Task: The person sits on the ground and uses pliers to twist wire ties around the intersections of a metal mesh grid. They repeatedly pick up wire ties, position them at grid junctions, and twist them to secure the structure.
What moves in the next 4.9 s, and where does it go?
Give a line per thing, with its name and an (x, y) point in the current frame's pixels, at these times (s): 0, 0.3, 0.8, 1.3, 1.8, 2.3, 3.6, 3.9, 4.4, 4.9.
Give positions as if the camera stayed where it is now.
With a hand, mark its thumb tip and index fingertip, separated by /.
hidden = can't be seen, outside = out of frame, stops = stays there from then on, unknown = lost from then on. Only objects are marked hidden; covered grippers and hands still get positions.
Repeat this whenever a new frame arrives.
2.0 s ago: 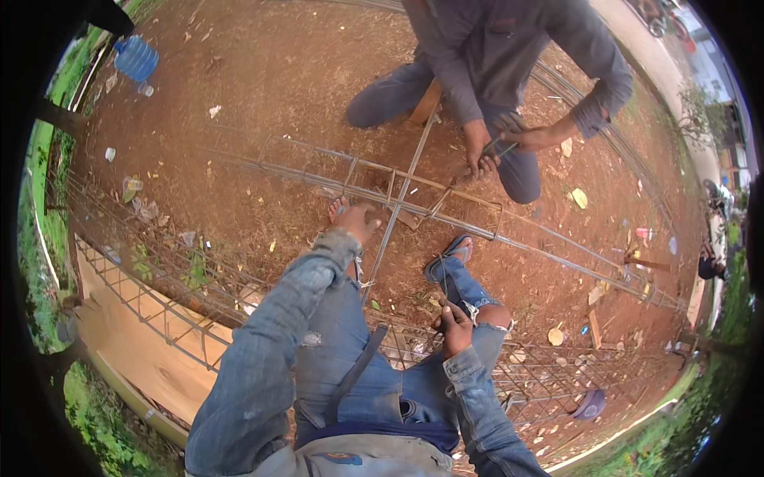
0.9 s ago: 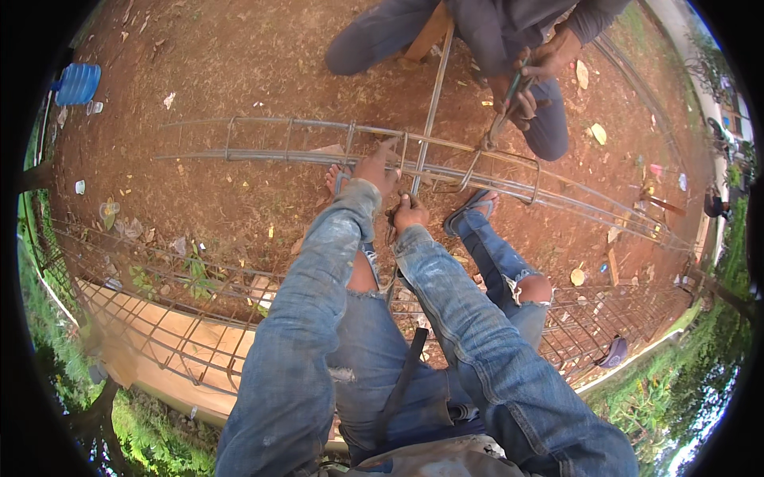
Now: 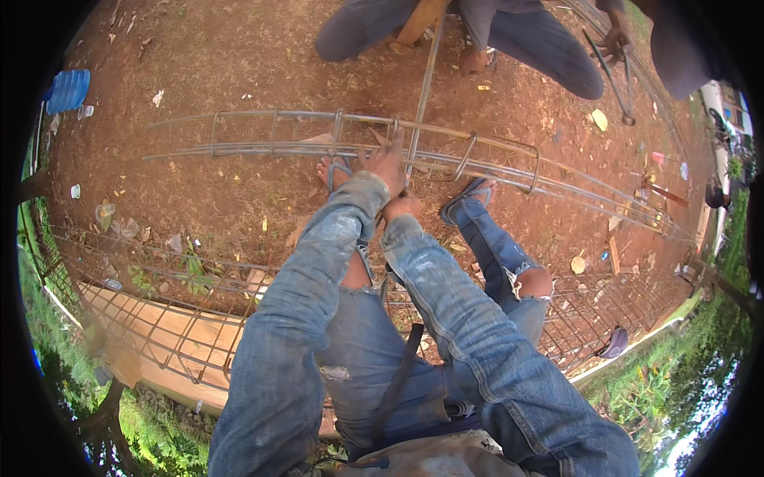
small bundle of tie wire: (401, 194) (399, 189) (390, 178) (388, 175) (388, 178) (391, 179) (396, 176) (395, 189) (409, 169) (393, 177)
left hand: (401, 174)/(395, 127) (402, 171)/(391, 123) (382, 167)/(396, 149) (375, 168)/(393, 150) (393, 176)/(389, 170) (372, 173)/(378, 154) (383, 169)/(391, 156) (373, 185)/(392, 168) (384, 178)/(390, 168) (386, 166)/(382, 165)
right hand: (387, 189)/(390, 187) (391, 179)/(392, 184) (390, 172)/(394, 167) (385, 176)/(387, 168) (384, 176)/(388, 170) (386, 174)/(385, 169) (390, 176)/(388, 174) (390, 183)/(387, 185) (401, 163)/(405, 170) (388, 174)/(390, 178)

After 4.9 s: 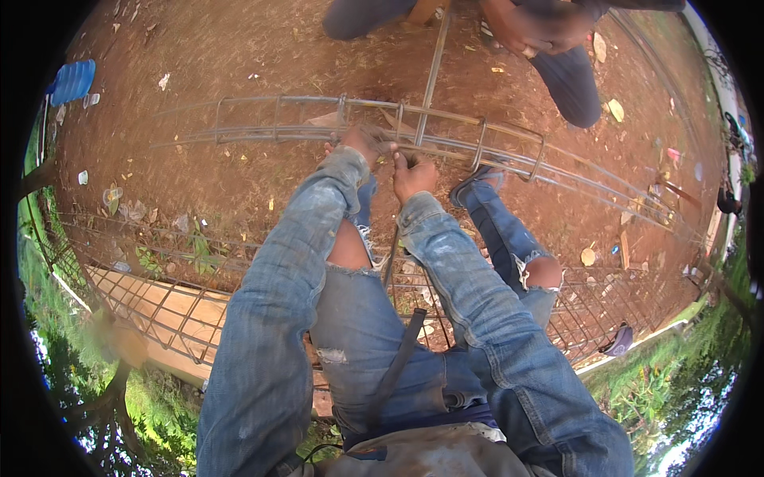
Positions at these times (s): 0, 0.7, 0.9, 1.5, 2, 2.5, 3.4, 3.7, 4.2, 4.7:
long-handled steel pliers: hidden hidden (539, 375) (535, 353) (577, 337) (411, 187) (391, 181) (395, 178) (402, 181) (412, 199)
small bundle of tie wire: (403, 156) (373, 140) hidden hidden hidden hidden hidden hidden hidden hidden
left hand: (395, 145)/(392, 144) (377, 152)/(380, 145) (373, 144)/(379, 139) (390, 164)/(375, 143) (442, 180)/(411, 148) (466, 193)/(439, 149) (469, 179)/(457, 148) unknown
right hand: (398, 153)/(400, 157) (489, 250)/(493, 225) (582, 328)/(589, 316) (520, 358)/(538, 352) (572, 340)/(577, 330) (475, 181)/(482, 148) (435, 167)/(458, 140) (442, 159)/(459, 134) (455, 179)/(464, 163) (450, 186)/(448, 184)

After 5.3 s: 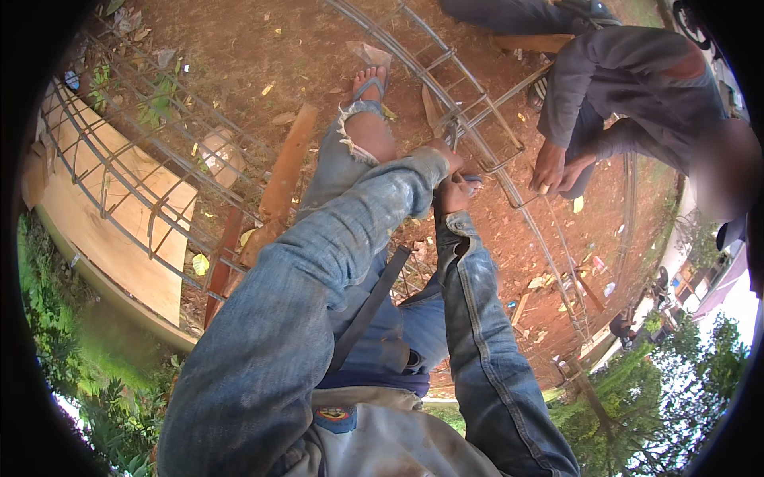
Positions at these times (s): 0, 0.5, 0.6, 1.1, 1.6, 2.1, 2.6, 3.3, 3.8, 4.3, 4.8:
long-handled steel pliers: (452, 145) (460, 160) (461, 162) (478, 160) (487, 138) (497, 127) (502, 135) (496, 130) (495, 124) (498, 142) (484, 202)
left hand: (461, 165)/(445, 160) (482, 151)/(460, 155) (478, 144)/(463, 152) (495, 138)/(495, 151) (497, 138)/(485, 144) (509, 142)/(515, 120) (516, 149)/(525, 124) (521, 151)/(526, 132) (515, 143)/(523, 123) (506, 167)/(523, 152) (507, 235)/(521, 217)
right hand: (438, 176)/(435, 168) (457, 183)/(446, 186) (467, 180)/(450, 182) (477, 202)/(494, 175) (513, 152)/(513, 161) (530, 156)/(536, 135) (532, 165)/(543, 164) (520, 174)/(528, 132) (521, 146)/(527, 153) (519, 168)/(517, 151) (463, 250)/(462, 233)

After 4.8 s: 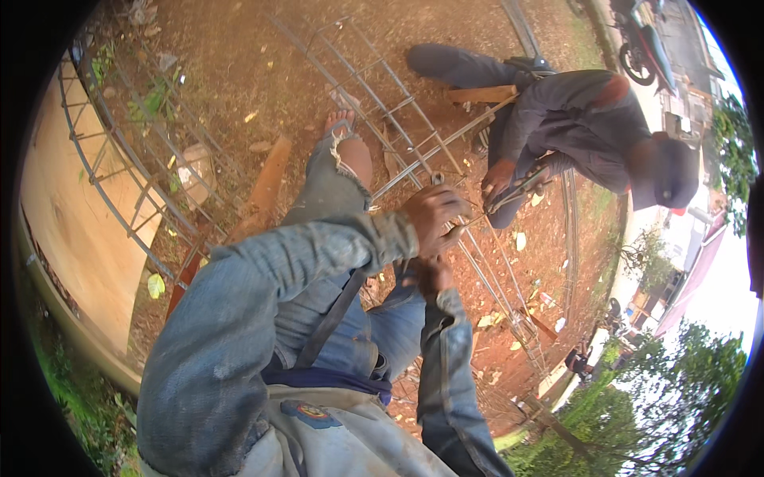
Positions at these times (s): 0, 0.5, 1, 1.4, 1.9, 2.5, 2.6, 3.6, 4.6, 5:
long-handled steel pliers: (434, 221) (429, 321) (417, 355) (397, 373) (403, 386) stops
small bundle of tie wire: (451, 224) (432, 326) (409, 337) (425, 330) (415, 316) (403, 319) (406, 323) (403, 334) (401, 333) (419, 288)
left hand: (457, 229)/(467, 214) (444, 322)/(441, 317) (431, 330)/(423, 333) (440, 322)/(435, 323) (425, 324)/(419, 319) (410, 305)/(405, 300) (410, 296)/(405, 292) (421, 325)/(415, 319) (426, 323)/(416, 315) (448, 288)/(447, 273)
right hand: (417, 265)/(415, 251) (410, 351)/(417, 347) (398, 380)/(412, 376) (373, 385)/(384, 383) (390, 385)/(400, 386) (413, 345)/(404, 340) (418, 354)/(409, 347) (387, 356)/(375, 343) (390, 338)/(386, 323) (408, 290)/(404, 281)

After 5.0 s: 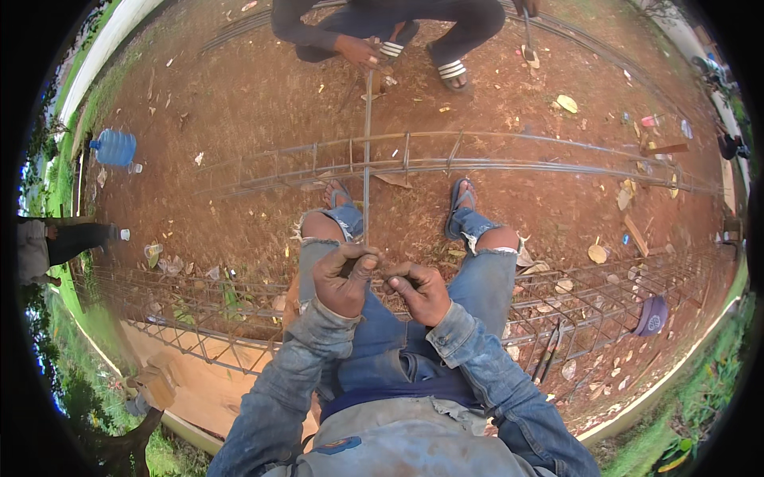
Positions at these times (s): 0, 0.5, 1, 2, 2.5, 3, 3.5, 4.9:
small bundle of tie wire: (382, 273) (423, 245) (425, 201) (418, 181) stops
left hand: (376, 259)/(374, 245) (412, 178)/(402, 166) (415, 178)/(406, 171) (411, 175)/(402, 174) (405, 172)/(405, 170) (405, 171)/(402, 143) (404, 171)/(397, 148) (406, 170)/(415, 147)
right hand: (395, 278)/(390, 274) (423, 232)/(421, 232) (422, 201)/(421, 198) (407, 180)/(410, 177) stops

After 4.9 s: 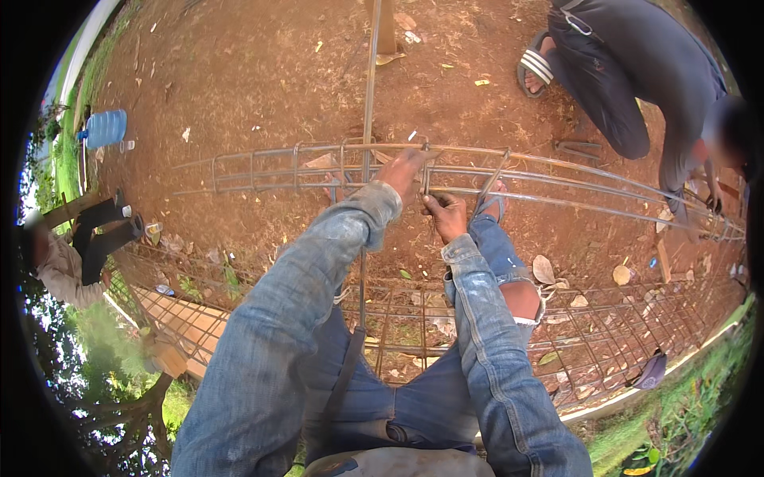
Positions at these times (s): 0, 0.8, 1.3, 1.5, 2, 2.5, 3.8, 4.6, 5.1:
left hand: (418, 187)/(432, 156) (415, 191)/(431, 173) (416, 192)/(425, 183) (420, 193)/(427, 184) (419, 193)/(426, 188) (419, 194)/(425, 187) (418, 200)/(413, 190) (414, 178)/(415, 175) (416, 204)/(423, 195)

